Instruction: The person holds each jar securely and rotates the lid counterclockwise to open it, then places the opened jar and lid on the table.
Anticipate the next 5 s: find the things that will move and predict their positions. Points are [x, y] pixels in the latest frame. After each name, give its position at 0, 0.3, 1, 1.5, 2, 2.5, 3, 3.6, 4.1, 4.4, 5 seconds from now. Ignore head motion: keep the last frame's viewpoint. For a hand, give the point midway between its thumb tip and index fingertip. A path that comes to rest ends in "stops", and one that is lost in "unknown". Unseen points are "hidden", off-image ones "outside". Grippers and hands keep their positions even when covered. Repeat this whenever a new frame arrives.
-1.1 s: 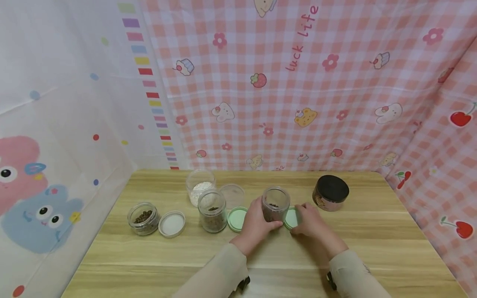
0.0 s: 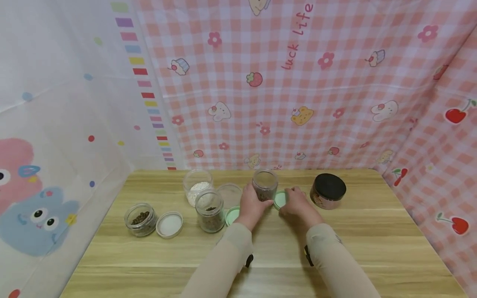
wide jar of coffee beans: [326, 199] [326, 199] [326, 199] [326, 199] [326, 199] [326, 199] [325, 203] [315, 224] [300, 239] [294, 242] [272, 253]
black lid: [329, 185] [329, 185] [329, 185] [329, 185] [329, 186] [329, 186] [329, 191] [317, 211] [302, 225] [295, 230] [273, 242]
left hand: [262, 189] [262, 188] [267, 180] [303, 191] [310, 190] [314, 191] [306, 197] [293, 206] [285, 215] [278, 222] [260, 235]
right hand: [280, 198] [280, 197] [298, 205] [329, 201] [334, 190] [328, 189] [327, 195] [316, 213] [302, 226] [294, 231] [274, 241]

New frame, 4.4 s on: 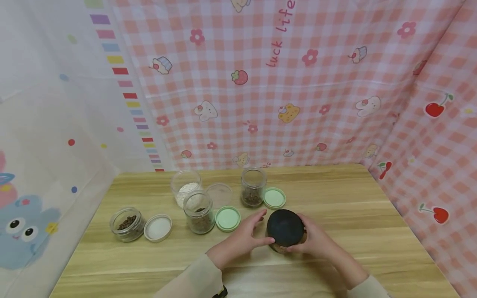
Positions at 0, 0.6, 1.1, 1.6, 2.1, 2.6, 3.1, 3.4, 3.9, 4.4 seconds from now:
wide jar of coffee beans: [284, 239] [262, 251] [249, 256] stops
black lid: [285, 227] [263, 240] [248, 245] stops
left hand: [268, 220] [251, 234] [244, 236] [242, 241] stops
right hand: [284, 228] [264, 238] [251, 244] [248, 245] stops

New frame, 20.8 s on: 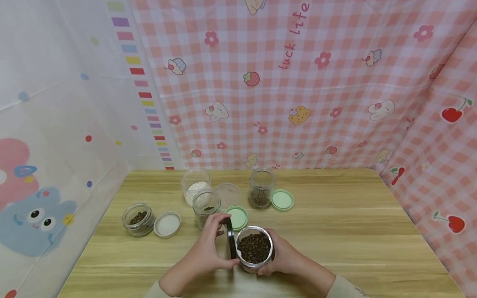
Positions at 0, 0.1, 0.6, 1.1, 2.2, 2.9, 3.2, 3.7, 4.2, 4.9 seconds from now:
wide jar of coffee beans: [254, 249] [254, 249] [254, 249] hidden [254, 249] [254, 249] [255, 250] [273, 252] [298, 249] [319, 231]
black lid: [231, 238] [226, 240] [217, 244] [220, 251] [218, 253] [220, 253] [221, 253] [238, 253] [261, 247] [284, 231]
left hand: [235, 233] [230, 235] [220, 239] [221, 244] [214, 251] [217, 250] [218, 250] [234, 250] [256, 244] [277, 229]

